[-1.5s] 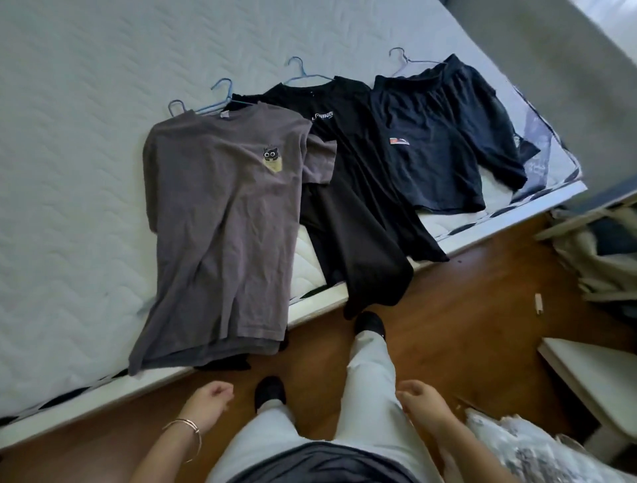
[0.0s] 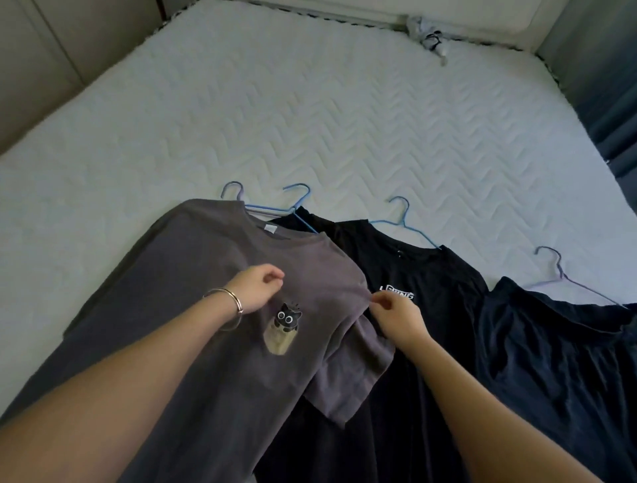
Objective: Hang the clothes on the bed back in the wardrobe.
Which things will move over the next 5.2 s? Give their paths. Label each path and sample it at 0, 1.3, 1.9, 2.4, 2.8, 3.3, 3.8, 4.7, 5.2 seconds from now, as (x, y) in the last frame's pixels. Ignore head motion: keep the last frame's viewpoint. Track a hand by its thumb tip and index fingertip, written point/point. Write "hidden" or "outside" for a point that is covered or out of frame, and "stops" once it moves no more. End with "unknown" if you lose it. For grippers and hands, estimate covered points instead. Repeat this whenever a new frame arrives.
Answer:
gray T-shirt on blue hanger: (224, 354) (196, 308) (229, 323) (52, 261) hidden hidden hidden hidden hidden
black Li-Ning T-shirt on blue hanger: (413, 368) (413, 326) (442, 318) hidden hidden hidden hidden hidden hidden
left hand: (280, 279)/(282, 275) (311, 239)/(319, 247) (284, 174)/(299, 181) unknown
right hand: (373, 304)/(367, 298) (419, 240)/(427, 237) (488, 153)/(479, 163) unknown

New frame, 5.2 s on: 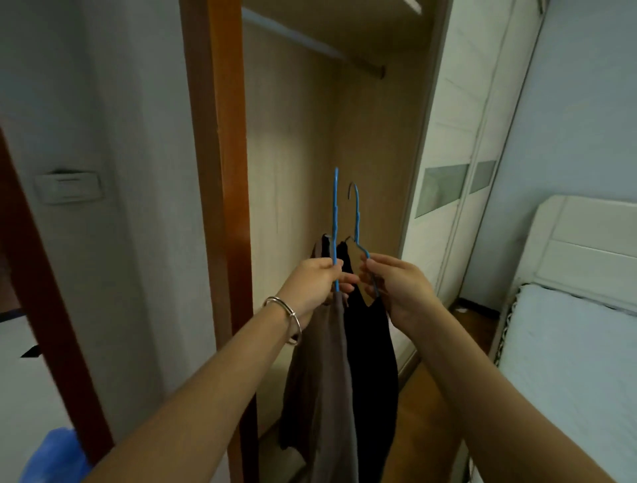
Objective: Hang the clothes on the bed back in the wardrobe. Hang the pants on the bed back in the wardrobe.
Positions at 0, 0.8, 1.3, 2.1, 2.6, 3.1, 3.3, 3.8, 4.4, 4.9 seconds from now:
gray T-shirt on blue hanger: (320, 388) (350, 248) (329, 184) (211, 127) (193, 138) (177, 151) (178, 157) (194, 186) (229, 212) (229, 212)
black Li-Ning T-shirt on blue hanger: (372, 383) (369, 232) (346, 173) (253, 124) (228, 126) (229, 144) (231, 149) (244, 173) (249, 181) (249, 181)
left hand: (341, 261)/(348, 259) (357, 181)/(365, 186) (335, 114)/(342, 112) (236, 22)/(249, 28) (203, 43)/(216, 48) (193, 39)/(206, 47) (198, 40)/(200, 47) (222, 59)/(207, 61) (288, 305)/(294, 304) outside
right hand: (365, 261)/(356, 257) (353, 178)/(351, 177) (328, 107)/(323, 109) (261, 19)/(254, 17) (230, 32)/(216, 30) (231, 41)/(224, 43) (235, 41)/(222, 41) (242, 56)/(237, 59) (276, 252)/(265, 245) (351, 421)/(354, 421)

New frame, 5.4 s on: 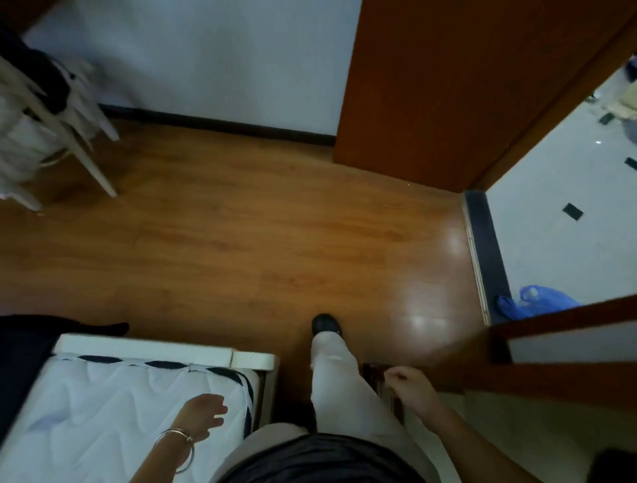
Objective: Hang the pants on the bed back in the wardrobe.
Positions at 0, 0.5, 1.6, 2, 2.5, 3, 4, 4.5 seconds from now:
left hand: (216, 405)/(224, 408) (243, 274)/(248, 272) outside/(1, 272) outside outside outside outside outside
right hand: (387, 378)/(384, 393) (359, 209)/(355, 211) (76, 141)/(79, 146) outside outside outside outside outside

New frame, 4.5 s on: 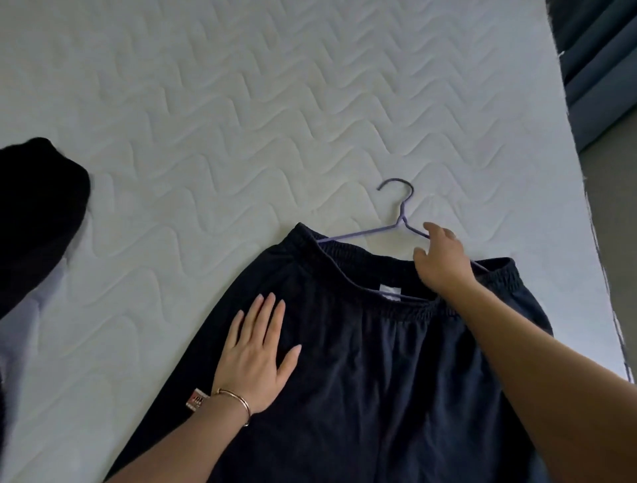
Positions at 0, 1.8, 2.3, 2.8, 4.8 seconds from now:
navy shorts on purple hanger: (363, 378) hidden hidden hidden outside

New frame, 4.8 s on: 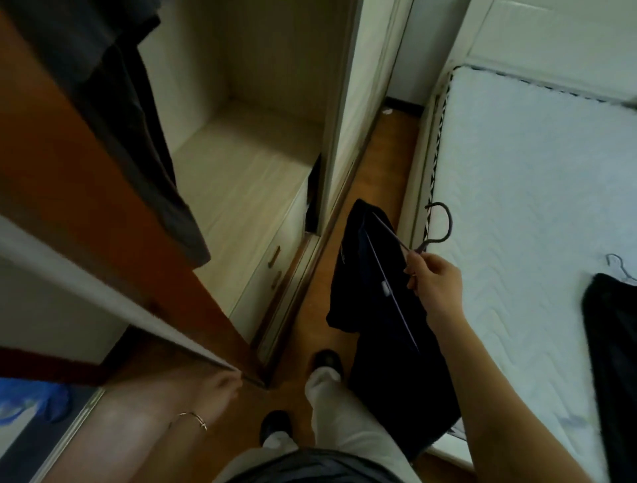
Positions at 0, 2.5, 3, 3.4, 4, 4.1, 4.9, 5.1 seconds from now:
navy shorts on purple hanger: (388, 334) outside outside outside outside outside outside outside
right hand: (412, 253)/(404, 264) outside outside outside outside unknown

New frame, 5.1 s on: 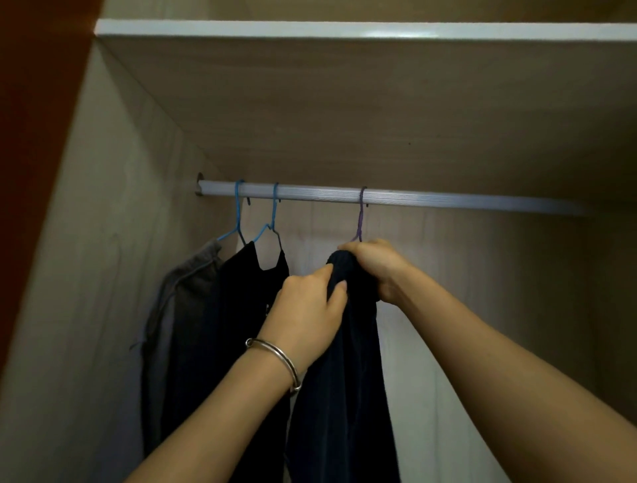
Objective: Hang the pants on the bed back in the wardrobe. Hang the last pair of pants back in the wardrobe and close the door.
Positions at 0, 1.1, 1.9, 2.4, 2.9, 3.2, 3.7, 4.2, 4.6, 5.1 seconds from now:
navy shorts on purple hanger: (343, 383) (448, 402) (369, 395) outside hidden hidden hidden hidden hidden hidden
left hand: (347, 274)/(346, 269) (498, 297)/(481, 276) outside unknown
right hand: (338, 253)/(336, 260) (457, 269)/(456, 272) outside unknown

